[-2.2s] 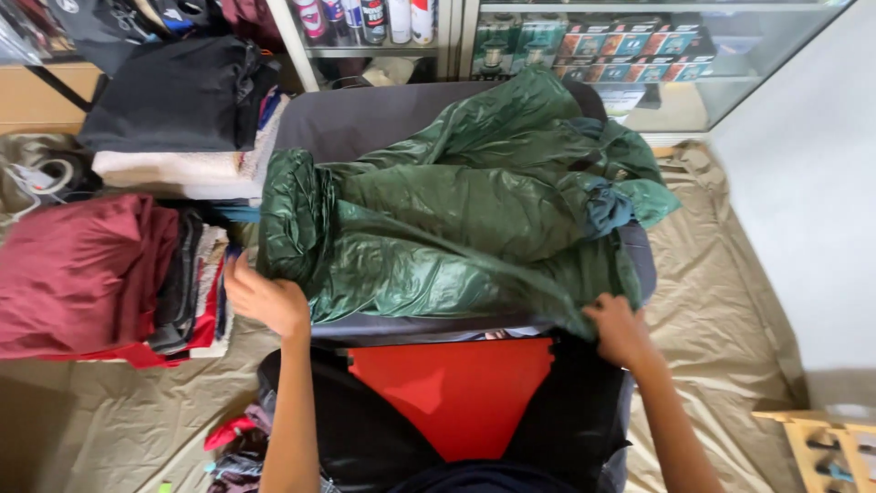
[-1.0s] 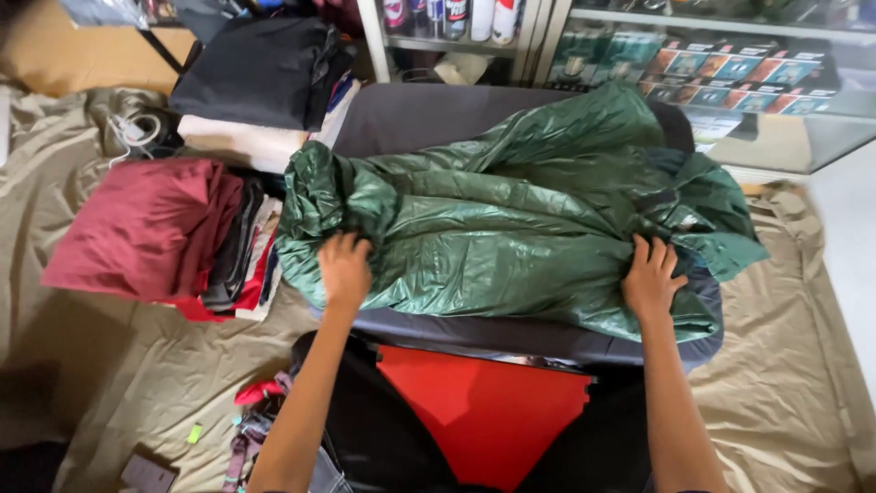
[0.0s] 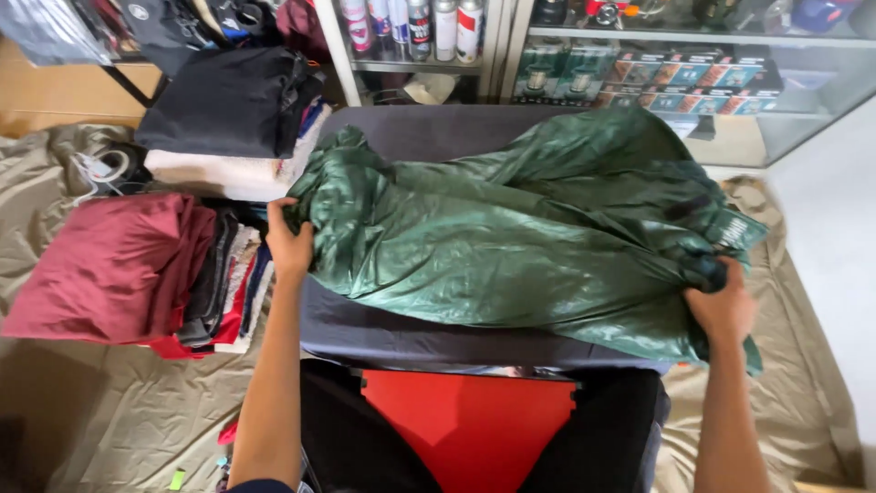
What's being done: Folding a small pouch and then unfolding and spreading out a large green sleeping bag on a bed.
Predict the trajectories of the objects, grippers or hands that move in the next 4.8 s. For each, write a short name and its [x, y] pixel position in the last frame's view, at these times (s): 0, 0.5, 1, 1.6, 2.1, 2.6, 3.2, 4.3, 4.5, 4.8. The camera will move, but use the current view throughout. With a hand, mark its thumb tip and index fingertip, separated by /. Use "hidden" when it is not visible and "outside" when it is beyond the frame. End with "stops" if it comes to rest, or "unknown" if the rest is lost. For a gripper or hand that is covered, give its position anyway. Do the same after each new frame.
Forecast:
green sleeping bag: [527, 240] [536, 244] [509, 247] [503, 234] [510, 252] [488, 277] [487, 269] [465, 217] stops
left hand: [302, 226]/[289, 203] [410, 274]/[401, 242] [229, 257]/[237, 232] [426, 208]/[421, 179] [420, 250]/[434, 230] [398, 269]/[378, 235] [295, 168]/[291, 156] [379, 193]/[391, 143] [393, 199]/[428, 145] [394, 203]/[425, 176]
right hand: [688, 292]/[713, 261] [681, 330]/[721, 289] [704, 324]/[710, 283] [578, 180]/[560, 157] [574, 150]/[572, 159] [635, 242]/[629, 235] [685, 188]/[689, 186] [593, 278]/[610, 281] [635, 279]/[650, 272] [659, 240]/[653, 207]

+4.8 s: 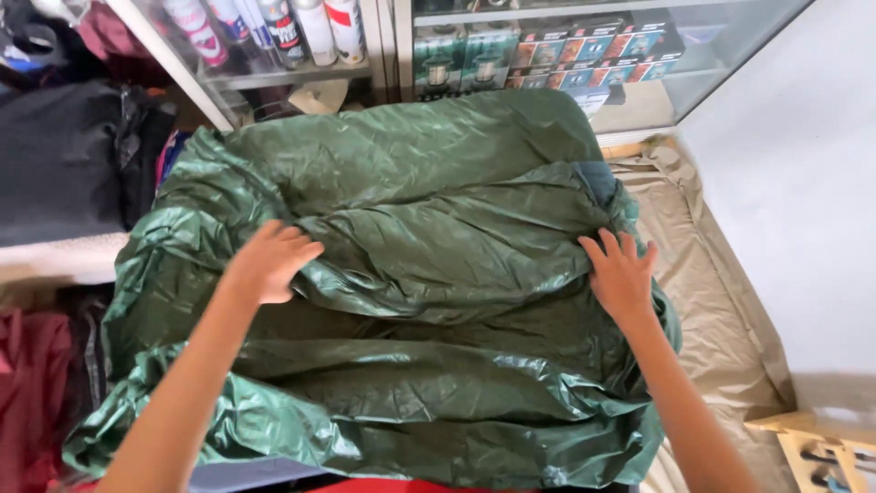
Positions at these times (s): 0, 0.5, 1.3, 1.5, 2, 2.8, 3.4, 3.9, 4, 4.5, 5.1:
green sleeping bag: [383, 294] [386, 253] [400, 273] [399, 279] [407, 312] [410, 344] [407, 345] [410, 351] [406, 360] [351, 355] [354, 352]
left hand: [285, 292]/[316, 251] [199, 96]/[176, 50] [247, 261]/[222, 238] [305, 286]/[288, 264] [321, 413]/[317, 386] [365, 487]/[356, 454] outside outside outside [372, 446]/[362, 420] [445, 381]/[408, 342]
right hand: [598, 272]/[586, 239] [621, 71]/[645, 35] [555, 210]/[581, 190] [531, 245]/[545, 226] [589, 366]/[602, 343] [557, 446]/[591, 429] [631, 421]/[665, 427] [662, 404]/[679, 384] [627, 388]/[648, 367] [439, 442]/[442, 411] [520, 483]/[490, 454]

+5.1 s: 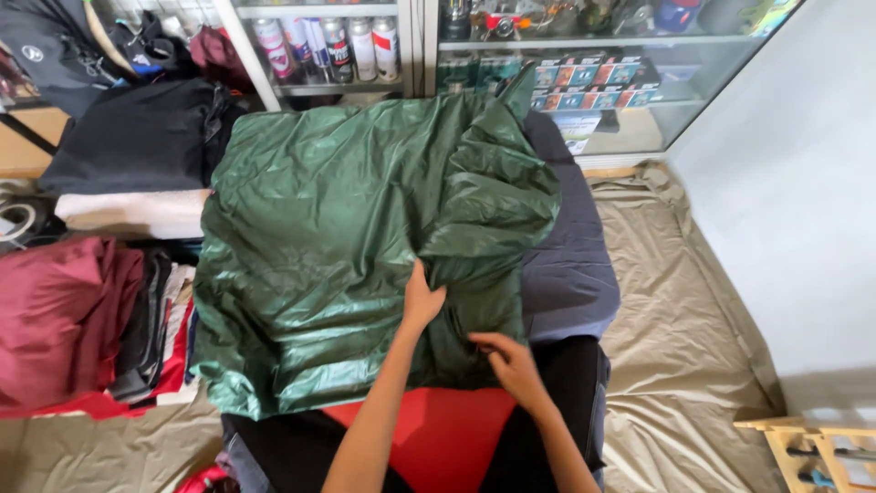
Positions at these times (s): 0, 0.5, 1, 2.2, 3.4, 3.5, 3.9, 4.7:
green sleeping bag: [376, 249] [350, 270] [322, 280] [528, 176] [447, 224] [445, 218] [472, 177] [415, 181]
left hand: [443, 284]/[417, 255] [393, 357]/[431, 336] [213, 320]/[166, 312] [422, 218]/[410, 220] [233, 238]/[209, 244] [241, 245]/[229, 243] [218, 244]/[210, 233] [254, 256]/[247, 242]
right hand: [496, 358]/[474, 333] [498, 261]/[448, 224] [340, 324]/[329, 317] [585, 196]/[595, 183] [586, 254]/[591, 245] [588, 250]/[593, 241] [638, 98]/[645, 69] [593, 212]/[612, 208]

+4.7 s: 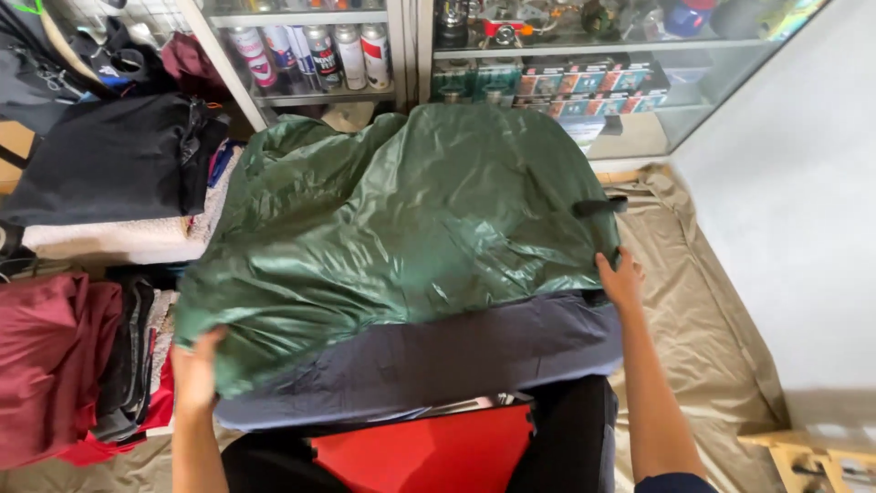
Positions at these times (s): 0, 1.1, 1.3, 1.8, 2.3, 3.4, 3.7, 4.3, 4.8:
green sleeping bag: [404, 230] [405, 221] [412, 265] [426, 281] [439, 244] [423, 250] [418, 256] [416, 265] [422, 277]
left hand: [222, 331]/[214, 311] [100, 291]/[111, 278] [194, 392]/[205, 391] [174, 280]/[183, 286] [262, 195]/[251, 195] [295, 275]/[288, 256] [303, 330]/[303, 313] [430, 363]/[430, 337] [409, 374]/[410, 353]
right hand: [599, 255]/[619, 248] [608, 297]/[601, 269] [584, 342]/[572, 316] [595, 313]/[592, 306] [533, 280]/[540, 261] [545, 301]/[549, 283] [548, 311]/[550, 294] [553, 328]/[557, 308] [631, 337]/[655, 353]

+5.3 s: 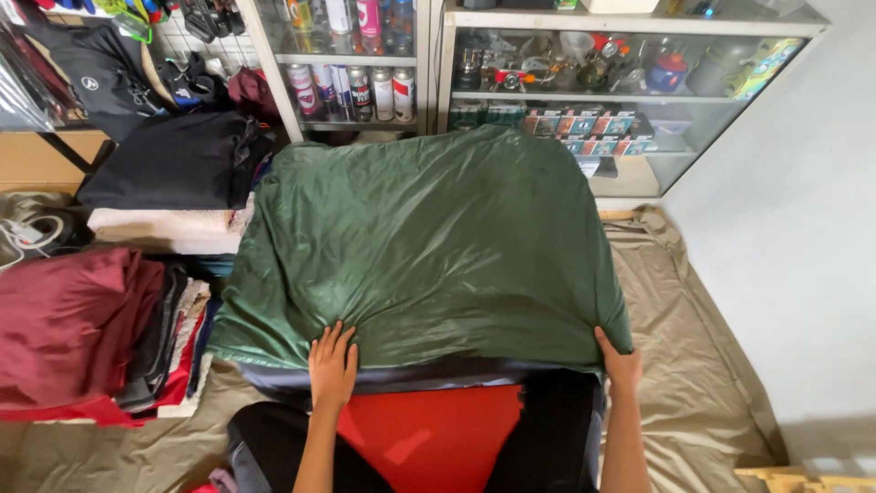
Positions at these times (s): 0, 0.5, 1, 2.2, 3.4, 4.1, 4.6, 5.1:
green sleeping bag: [427, 257] [414, 255] [421, 259] [436, 249] [408, 246] [412, 248] [418, 250] [411, 255]
left hand: [353, 346]/[353, 328] [346, 353]/[348, 335] [319, 352]/[324, 333] [324, 293]/[320, 275] [278, 374]/[265, 362] [304, 353]/[289, 353] [285, 335]/[288, 344] [263, 326]/[233, 346]
right hand: [596, 331]/[631, 348] [599, 288]/[596, 292] [386, 354]/[384, 321] [565, 329]/[558, 324] [557, 329]/[552, 326] [589, 329]/[591, 331] [603, 335]/[619, 325] [600, 361]/[611, 362]

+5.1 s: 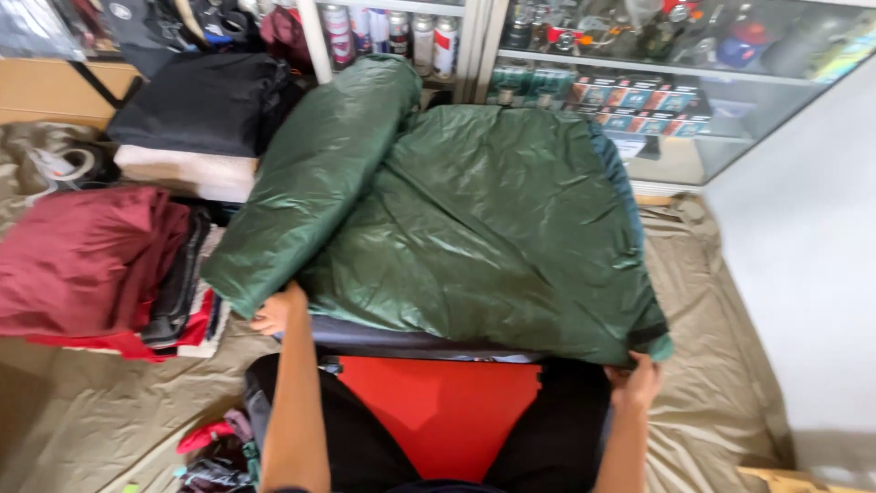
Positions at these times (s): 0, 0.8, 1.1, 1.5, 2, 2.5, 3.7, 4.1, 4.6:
green sleeping bag: [445, 222] [451, 226] [454, 223] [451, 234] [453, 235] [453, 226] [456, 187] [463, 201] [453, 226]
left hand: [288, 279]/[257, 297] [280, 284]/[254, 281] [255, 275]/[234, 269] [254, 313]/[236, 302] [414, 292]/[408, 274] [343, 249]/[332, 234] [353, 195]/[349, 187] [404, 210]/[401, 191] [422, 261]/[419, 241]
right hand: [632, 352]/[643, 354] [649, 339]/[645, 346] [673, 330]/[668, 337] [635, 360]/[669, 356] [511, 295]/[517, 278] [605, 258]/[606, 274] [607, 129]/[625, 127] [558, 212]/[570, 195] [653, 316]/[661, 313]

